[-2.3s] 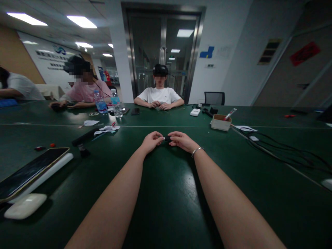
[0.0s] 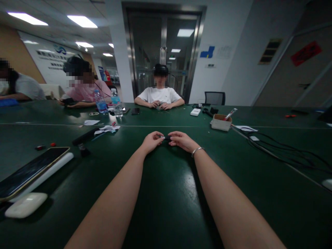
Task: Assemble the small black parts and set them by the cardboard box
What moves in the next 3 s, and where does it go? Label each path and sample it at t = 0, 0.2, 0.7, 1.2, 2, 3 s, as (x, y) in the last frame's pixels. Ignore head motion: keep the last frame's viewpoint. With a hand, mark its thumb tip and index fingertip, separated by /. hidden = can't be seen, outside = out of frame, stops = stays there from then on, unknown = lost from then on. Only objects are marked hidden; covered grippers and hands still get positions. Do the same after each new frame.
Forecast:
right hand: (170, 139)/(169, 135) (170, 139)/(169, 135) (170, 139)/(169, 135) (170, 138)/(170, 136) (163, 142)/(164, 138) (161, 143)/(163, 140)

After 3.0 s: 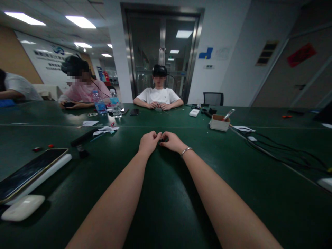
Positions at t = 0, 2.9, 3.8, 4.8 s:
small black part with metal fitting: (163, 140) (224, 143) stops
small black part with metal fitting: (82, 152) hidden (162, 138) (166, 139)
left hand: (161, 133)/(157, 140) (162, 139)/(162, 139) (163, 134)/(161, 134) (164, 139)/(163, 138)
right hand: (161, 144)/(162, 140) (221, 138)/(231, 135) (162, 137)/(161, 135) (168, 139)/(167, 135)

